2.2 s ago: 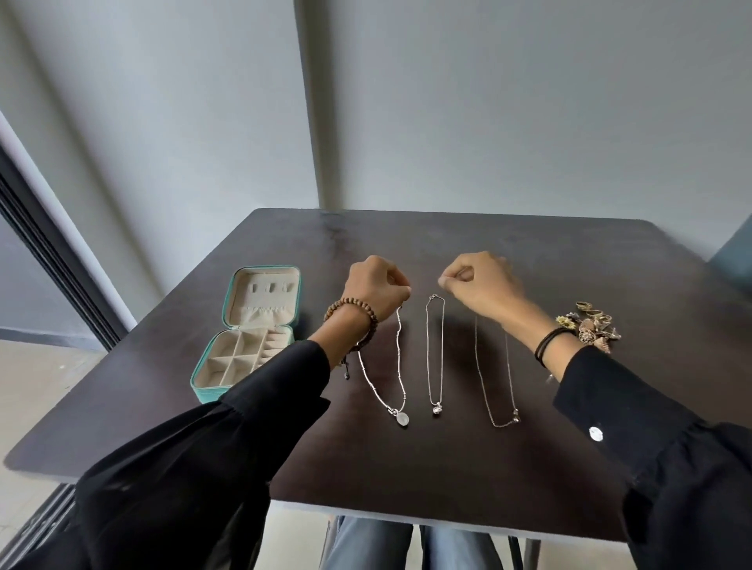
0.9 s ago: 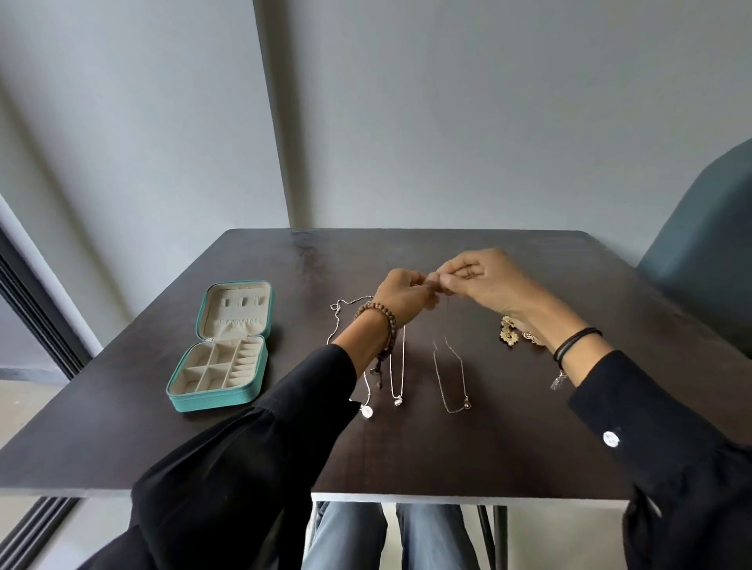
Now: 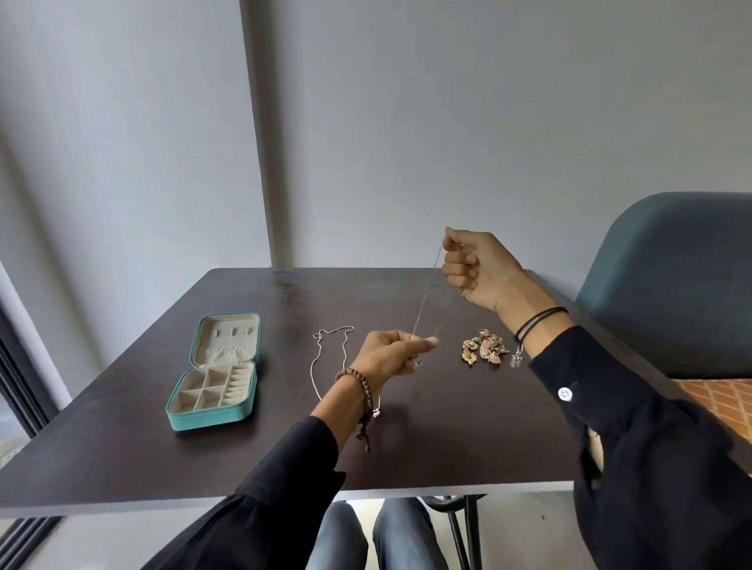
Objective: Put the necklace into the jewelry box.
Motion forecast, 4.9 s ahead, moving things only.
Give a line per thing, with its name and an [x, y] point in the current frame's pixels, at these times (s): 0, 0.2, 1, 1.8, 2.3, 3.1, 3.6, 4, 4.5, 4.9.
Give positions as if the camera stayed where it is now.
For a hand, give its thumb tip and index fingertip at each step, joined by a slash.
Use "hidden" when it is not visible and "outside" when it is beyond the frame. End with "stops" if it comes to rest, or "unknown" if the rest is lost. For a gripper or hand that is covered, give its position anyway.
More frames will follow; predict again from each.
thin gold necklace: [428, 303] [437, 302] [444, 320] [430, 340] [425, 353] [433, 369] [439, 378] stops
short silver necklace with small charm: [377, 405] [377, 405] [377, 405] [377, 405] [377, 405] [377, 405] [377, 405] [377, 405] [377, 405] [379, 373]
left hand: [439, 344]/[421, 350] [440, 359]/[429, 352] [444, 372]/[449, 377] [428, 396]/[422, 393] [427, 407]/[428, 407] [458, 427]/[440, 420] [464, 433]/[457, 428] [464, 434]/[460, 426] [404, 399]/[404, 392] [380, 388]/[377, 386]
right hand: [444, 235]/[451, 246] [449, 229]/[447, 236] [452, 242]/[449, 247] [439, 279]/[434, 280] [429, 295]/[424, 300] [428, 315]/[423, 318] [428, 330]/[426, 329] [429, 329]/[426, 330] [384, 325]/[381, 322] [375, 333]/[374, 334]

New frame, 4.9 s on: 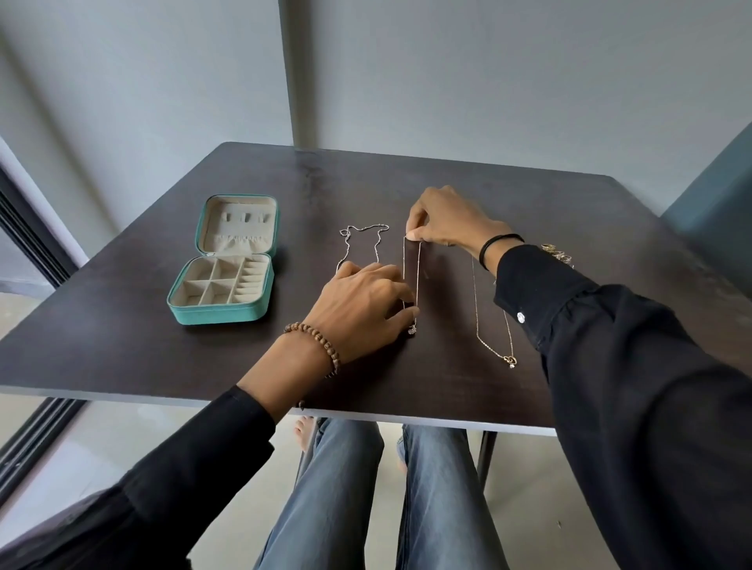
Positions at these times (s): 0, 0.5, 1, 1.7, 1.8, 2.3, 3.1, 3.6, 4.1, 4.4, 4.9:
short silver necklace with small charm: [411, 282] [411, 284] [412, 284] [427, 270] [443, 247] [472, 150] [461, 194] [434, 233] [430, 254] [435, 272] [439, 278]
left hand: [419, 302]/[414, 299] [419, 301]/[415, 300] [417, 300]/[415, 301] [428, 205]/[416, 205] [432, 202]/[423, 213] [430, 230]/[429, 246] [428, 284]/[436, 279] [428, 302]/[425, 306] [433, 315]/[436, 318] [448, 327]/[449, 322] [465, 328]/[450, 330]
right hand: [414, 235]/[412, 237] [408, 244]/[415, 242] [417, 235]/[427, 237] [423, 179]/[427, 171] [433, 155]/[437, 153] [464, 57]/[462, 63] [482, 102]/[472, 98] [444, 171]/[434, 165] [429, 210]/[428, 208] [429, 231]/[426, 231] [430, 239]/[429, 237]

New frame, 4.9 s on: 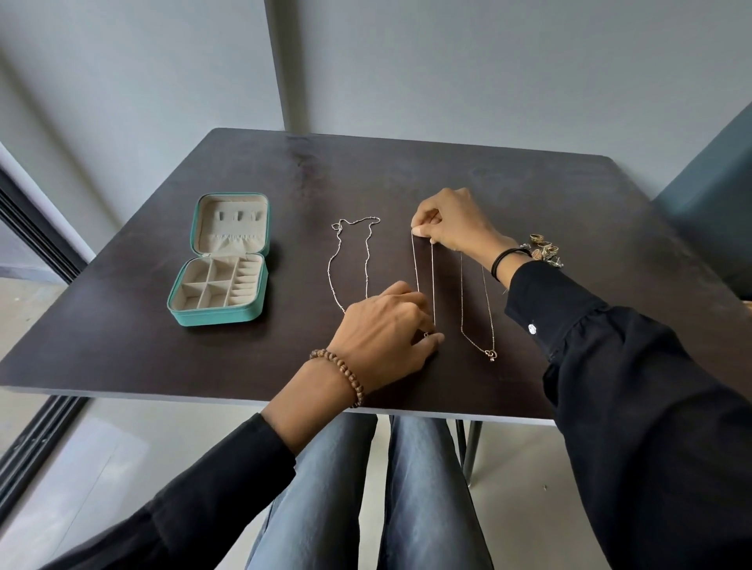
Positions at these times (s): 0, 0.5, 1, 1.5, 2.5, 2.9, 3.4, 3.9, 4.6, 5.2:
long silver necklace with oval pendant: [350, 263] [350, 263] [350, 263] [337, 277] [332, 279] [322, 221] [331, 170] [338, 181] [343, 211] [345, 244]
left hand: [448, 328]/[436, 327] [442, 329]/[437, 325] [372, 294]/[374, 291] [346, 304]/[342, 293] [344, 308]/[338, 282] [347, 289]/[349, 269] [330, 282]/[341, 286] [340, 308]/[343, 305] [353, 323]/[355, 307] [374, 340]/[369, 326]
right hand: [421, 232]/[420, 230] [423, 228]/[418, 227] [384, 212]/[382, 208] [342, 231]/[331, 226] [344, 222]/[357, 222] [353, 118]/[347, 119] [398, 13]/[393, 11] [397, 20]/[392, 16] [396, 97]/[385, 96] [384, 146]/[374, 150]

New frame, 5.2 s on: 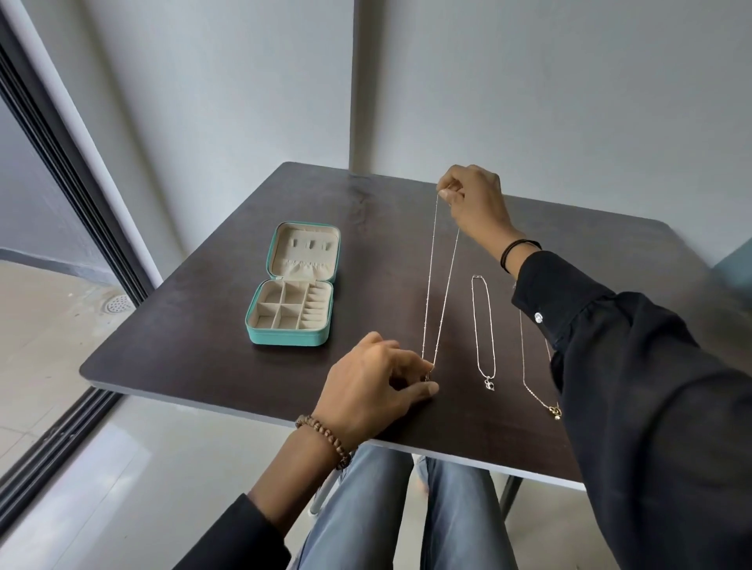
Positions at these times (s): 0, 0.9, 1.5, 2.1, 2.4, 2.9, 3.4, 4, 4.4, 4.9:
long silver necklace with oval pendant: [439, 284] [431, 314] [429, 310] [414, 320] [413, 313] [419, 281] [421, 260] [429, 250] [427, 240] [420, 220]
left hand: [442, 380]/[434, 364] [445, 397]/[443, 380] [428, 342]/[432, 330] [420, 228]/[415, 241] [420, 217]/[414, 233] [414, 139]/[432, 135] [412, 162]/[422, 144] [428, 148]/[451, 171] [414, 132]/[459, 187] [400, 111]/[440, 133]
right hand: [454, 192]/[444, 195] [433, 242]/[436, 245] [430, 237]/[422, 233] [419, 222]/[416, 209] [434, 229]/[421, 214] [417, 265]/[415, 260] [423, 236]/[420, 248] [452, 185]/[461, 210] [461, 163]/[454, 159] [417, 244]/[416, 243]

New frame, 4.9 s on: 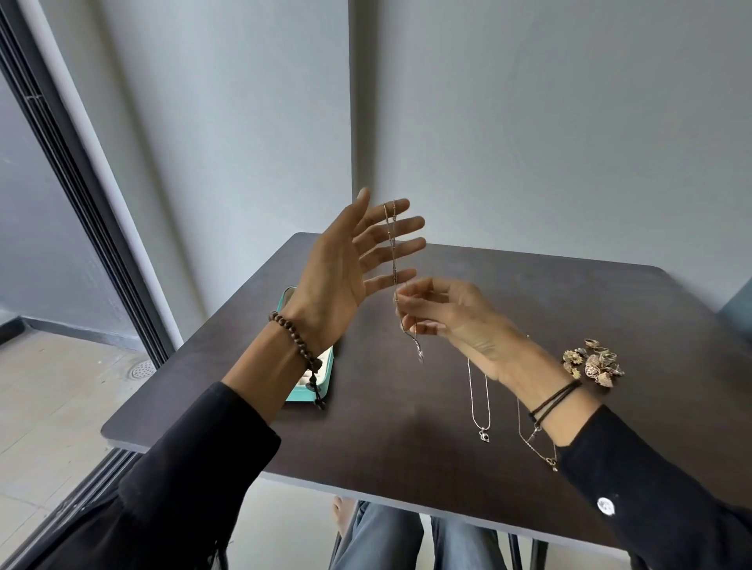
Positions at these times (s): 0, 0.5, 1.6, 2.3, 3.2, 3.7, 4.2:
long silver necklace with oval pendant: [397, 282] [377, 291] [393, 314] [419, 319] [428, 324] [412, 342] [413, 329]
left hand: [369, 200]/[408, 211] [378, 234]/[375, 215] [378, 265]/[417, 299] [390, 283]/[406, 327] [396, 291]/[422, 343] [392, 277]/[395, 329] [392, 285]/[409, 337]
right hand: [398, 302]/[398, 302] [394, 322]/[396, 313] [401, 290]/[390, 293] [424, 280]/[420, 286] [438, 267]/[456, 314] [423, 290]/[416, 338] [429, 288]/[437, 315]

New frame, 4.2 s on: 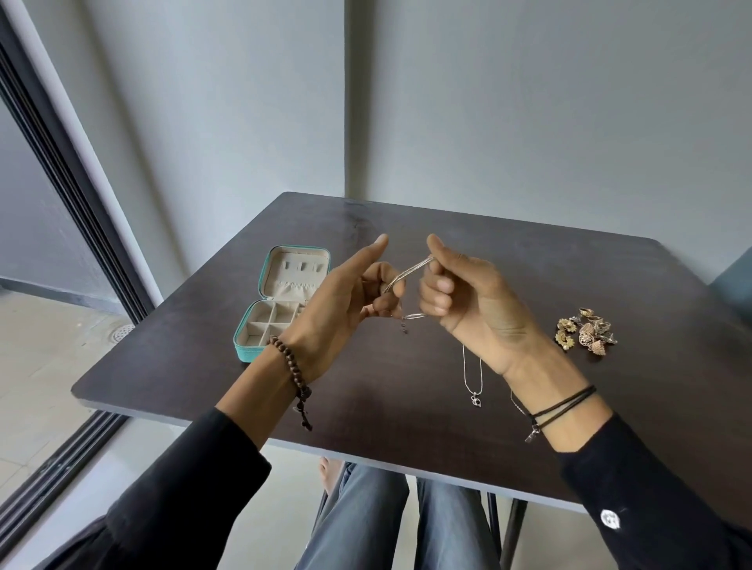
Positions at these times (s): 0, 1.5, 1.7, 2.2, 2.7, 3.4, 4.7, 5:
long silver necklace with oval pendant: [409, 288] [351, 291] [320, 274] [284, 255] [271, 258] [288, 276] stops
teal jewelry box: [280, 302] [280, 302] [280, 302] [280, 302] [277, 305] [302, 306] stops
left hand: [388, 240]/[404, 297] [353, 245]/[351, 282] [317, 224]/[327, 253] [243, 251]/[247, 257] [258, 266]/[268, 293] [276, 272]/[285, 283] [275, 278]/[282, 277] [275, 278]/[281, 275]
right hand: [428, 244]/[435, 273] [357, 254]/[349, 275] [325, 228]/[320, 253] [280, 208]/[278, 226] [265, 217]/[265, 235] [288, 242]/[289, 258] [288, 238]/[295, 244] [287, 243]/[300, 248]

